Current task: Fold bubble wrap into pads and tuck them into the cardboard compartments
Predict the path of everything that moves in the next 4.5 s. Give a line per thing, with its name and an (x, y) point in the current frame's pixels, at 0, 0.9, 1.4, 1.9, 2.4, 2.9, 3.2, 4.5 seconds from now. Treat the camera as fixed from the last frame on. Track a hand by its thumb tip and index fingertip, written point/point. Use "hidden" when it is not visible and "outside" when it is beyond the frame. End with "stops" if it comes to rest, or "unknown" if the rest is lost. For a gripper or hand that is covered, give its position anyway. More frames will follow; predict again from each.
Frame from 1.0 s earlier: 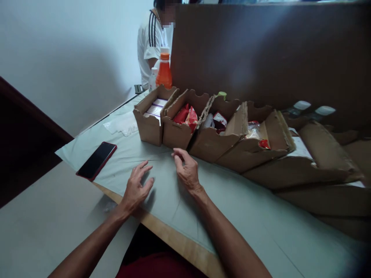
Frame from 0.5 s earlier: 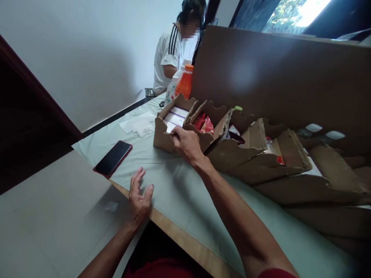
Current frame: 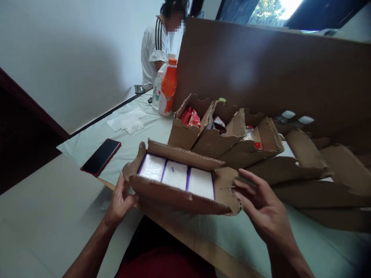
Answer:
cardboard bin with white and purple packs: (181, 181) (215, 158) stops
long bubble wrap sheet: (123, 120) (123, 120) (123, 120) (132, 115) (129, 126) (119, 160) outside (214, 210)
left hand: (138, 190)/(134, 169) (181, 167)/(178, 153) (138, 137)/(138, 128) (125, 124)/(124, 121) (119, 120)/(119, 121) (121, 159)/(118, 157) outside (144, 138)/(142, 130)
right hand: (234, 192)/(236, 172) (221, 187)/(223, 180) (222, 189)/(223, 185) (224, 191)/(226, 188) (222, 188)/(222, 186) (234, 208)/(227, 202) (209, 238)/(183, 207) unknown

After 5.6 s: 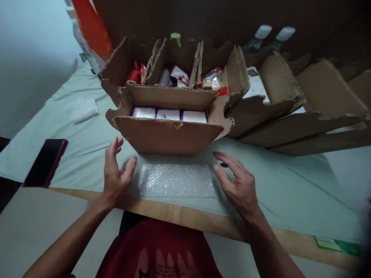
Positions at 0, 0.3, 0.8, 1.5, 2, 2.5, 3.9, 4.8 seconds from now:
long bubble wrap sheet: (176, 180) (178, 177) (179, 181) (165, 199) (154, 212) (159, 207) (176, 184) (175, 180)
left hand: (140, 158)/(131, 137) (156, 184)/(165, 182) (150, 176)/(155, 171) (142, 170)/(145, 153) (124, 217)/(140, 201) (146, 216)/(155, 212) (140, 192)/(153, 183) (145, 175)/(145, 172)
right hand: (211, 164)/(209, 155) (169, 190)/(162, 185) (217, 176)/(213, 166) (189, 219)/(189, 190) (173, 251)/(165, 234) (193, 243)/(176, 217) (219, 201)/(211, 191) (201, 174)/(201, 172)

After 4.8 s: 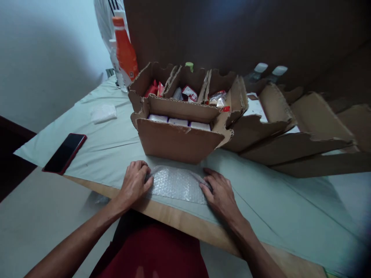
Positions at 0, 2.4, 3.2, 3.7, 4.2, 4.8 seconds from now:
cardboard bin with white and purple packs: (180, 132) (180, 132) (170, 153) (176, 147) (85, 137) (109, 102)
long bubble wrap sheet: (177, 184) (183, 116) (169, 151) (172, 139) (83, 133) (111, 98)
left hand: (149, 176)/(149, 174) (150, 109)/(153, 107) (133, 167)/(125, 145) (139, 164)/(123, 137) (98, 172)/(52, 162) (122, 131)/(97, 117)

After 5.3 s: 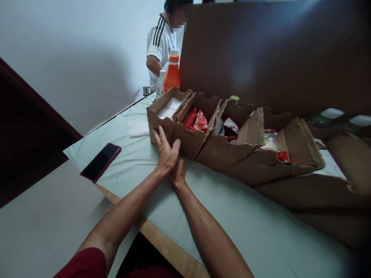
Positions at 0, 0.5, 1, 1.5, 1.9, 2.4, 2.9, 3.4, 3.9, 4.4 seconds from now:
long bubble wrap sheet: (139, 128) (139, 127) (144, 168) (198, 208) (229, 227) (203, 222) (117, 150) (134, 139) (134, 102) (139, 128)
left hand: (177, 141)/(161, 125) (142, 131)/(142, 127) (121, 161)/(126, 158) (165, 189)/(172, 165) (188, 223)/(182, 219) (177, 209)/(169, 206) (107, 165)/(103, 158) (125, 142)/(120, 133) (121, 94)/(120, 90) (130, 120)/(130, 120)
right hand: (167, 155)/(165, 156) (168, 156)/(164, 156) (170, 154)/(161, 156) (205, 211)/(198, 208) (293, 230)/(269, 220) (239, 219)/(234, 212) (128, 123)/(124, 116) (191, 193)/(186, 186) (199, 203)/(194, 199) (199, 203)/(195, 199)

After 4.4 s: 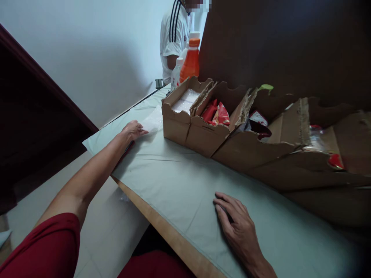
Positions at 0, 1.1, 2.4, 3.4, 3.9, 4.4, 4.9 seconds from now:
long bubble wrap sheet: (152, 122) (151, 136) stops
folded bubble wrap pad: hidden hidden outside outside outside hidden (253, 264)
left hand: (143, 114)/(143, 114) (204, 224)/(213, 217) outside/(302, 276) (274, 243)/(271, 227) (274, 245)/(276, 225) outside/(347, 257) (269, 277)/(250, 244)
right hand: (217, 205)/(212, 201) outside unknown

